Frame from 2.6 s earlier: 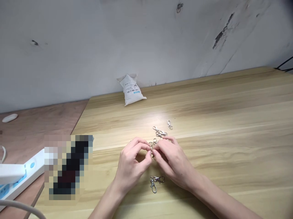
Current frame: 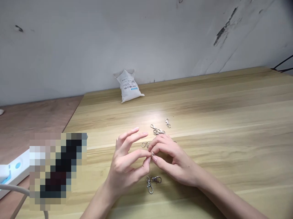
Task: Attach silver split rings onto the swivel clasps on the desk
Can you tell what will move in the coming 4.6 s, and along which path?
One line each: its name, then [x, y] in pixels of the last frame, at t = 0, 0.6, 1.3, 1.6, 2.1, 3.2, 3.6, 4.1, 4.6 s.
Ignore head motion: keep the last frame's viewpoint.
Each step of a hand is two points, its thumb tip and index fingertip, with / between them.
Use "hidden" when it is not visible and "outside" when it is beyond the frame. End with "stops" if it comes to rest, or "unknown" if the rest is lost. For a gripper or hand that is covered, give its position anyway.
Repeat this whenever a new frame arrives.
silver swivel clasp: [152, 155] [149, 151] [152, 155] [152, 152] [150, 150] [147, 150] [148, 152] stops
left hand: [145, 154]/[151, 157] [143, 151]/[147, 153] [145, 152]/[151, 156] [145, 151]/[149, 155] [142, 150]/[146, 153] [140, 149]/[145, 151] [142, 152]/[148, 156] [146, 154]/[150, 157] [145, 153]/[149, 155]
right hand: [153, 156]/[152, 161] [152, 159]/[151, 164] [155, 159]/[160, 166] [153, 157]/[155, 158] [154, 149]/[152, 143] [150, 155]/[152, 157] [153, 153]/[148, 155] [154, 151]/[151, 156] [154, 151]/[152, 155]

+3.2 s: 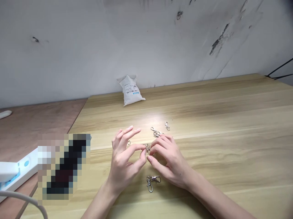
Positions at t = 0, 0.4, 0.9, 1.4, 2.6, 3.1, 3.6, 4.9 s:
left hand: [141, 149]/[146, 151] [143, 153]/[148, 156] [147, 154]/[150, 157] [146, 154]/[149, 156] [143, 148]/[145, 151] [144, 149]/[146, 152] [144, 151]/[147, 152] [135, 152]/[137, 155]
right hand: [151, 155]/[152, 157] [153, 153]/[148, 155] [155, 152]/[151, 156] [154, 152]/[152, 156] [154, 153]/[154, 160] [153, 153]/[157, 165] [155, 148]/[155, 164] [153, 156]/[152, 159]

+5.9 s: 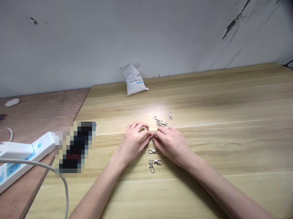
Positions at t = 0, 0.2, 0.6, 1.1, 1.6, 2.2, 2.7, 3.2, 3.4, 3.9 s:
silver swivel clasp: [152, 136] [152, 137] [152, 136] [153, 135] [150, 137] [153, 138] [153, 137] [152, 138] [151, 142] [150, 153]
left hand: [150, 135]/[151, 135] [149, 137]/[152, 135] [149, 138]/[152, 139] [145, 134]/[149, 134] [145, 134]/[150, 134] [145, 135]/[149, 135] [145, 135]/[149, 136] [146, 136]/[149, 137] [145, 136]/[149, 137] [146, 139]/[148, 140]
right hand: [154, 137]/[155, 139] [155, 137]/[156, 140] [156, 137]/[154, 138] [157, 135]/[157, 137] [153, 142]/[152, 138] [156, 138]/[154, 138] [154, 139]/[159, 144] [155, 141]/[157, 144] [152, 145]/[155, 148] [153, 147]/[159, 151]

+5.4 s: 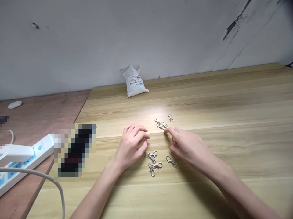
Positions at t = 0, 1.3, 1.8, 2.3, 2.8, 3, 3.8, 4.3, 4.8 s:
silver swivel clasp: hidden [153, 140] [152, 142] [152, 135] [153, 142] [154, 144] [154, 144] [153, 143] [151, 146]
left hand: [145, 139]/[149, 141] [152, 142]/[154, 144] [150, 141]/[152, 144] [145, 138]/[147, 139] [149, 140]/[152, 142] [150, 141]/[153, 143] [150, 141]/[154, 144] [148, 139]/[151, 141] [148, 139]/[151, 142]
right hand: [178, 143]/[167, 135] [156, 140]/[151, 136] [154, 142]/[151, 135] [155, 141]/[151, 145] [157, 143]/[150, 136] [155, 144]/[152, 147] [155, 144]/[152, 149] [156, 142]/[155, 145] [152, 151]/[153, 153]

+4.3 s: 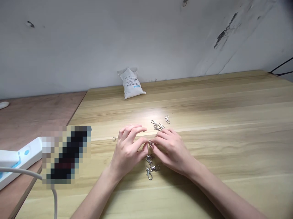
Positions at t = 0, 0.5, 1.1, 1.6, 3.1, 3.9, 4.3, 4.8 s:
silver swivel clasp: [151, 145] [149, 148] [151, 147] [148, 141] [148, 142] [154, 141] [157, 140] hidden
silver split ring: hidden hidden hidden [146, 140] [146, 142] [134, 140] [127, 133] [127, 133]
silver split ring: hidden hidden hidden hidden hidden [138, 154] [136, 147] [137, 145]
left hand: [145, 141]/[148, 143] [145, 141]/[148, 144] [146, 144]/[151, 147] [142, 139]/[146, 140] [144, 142]/[146, 144] [129, 139]/[132, 141] [137, 151]/[139, 139] [135, 145]/[134, 146]
right hand: [153, 144]/[152, 147] [150, 153]/[151, 155] [153, 146]/[150, 151] [153, 147]/[147, 146] [154, 143]/[150, 143] [156, 139]/[152, 140] [155, 140]/[152, 142] [159, 140]/[157, 144]

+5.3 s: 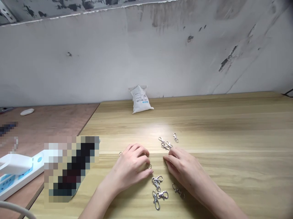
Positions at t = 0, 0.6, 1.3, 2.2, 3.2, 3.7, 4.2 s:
silver split ring: [150, 167] [148, 162] hidden [139, 158] hidden hidden hidden
silver split ring: hidden hidden [165, 168] hidden [156, 168] [158, 164] [158, 162]
left hand: [151, 168]/[149, 166] [149, 164]/[146, 163] [150, 161]/[149, 163] [166, 172]/[167, 172] [154, 170]/[155, 171] [153, 168]/[154, 168] [156, 164]/[159, 163]
right hand: [169, 158]/[166, 163] [175, 164]/[171, 166] [173, 164]/[169, 167] [169, 159]/[169, 164] [170, 159]/[169, 163] [170, 160]/[169, 164] [163, 162]/[159, 165]

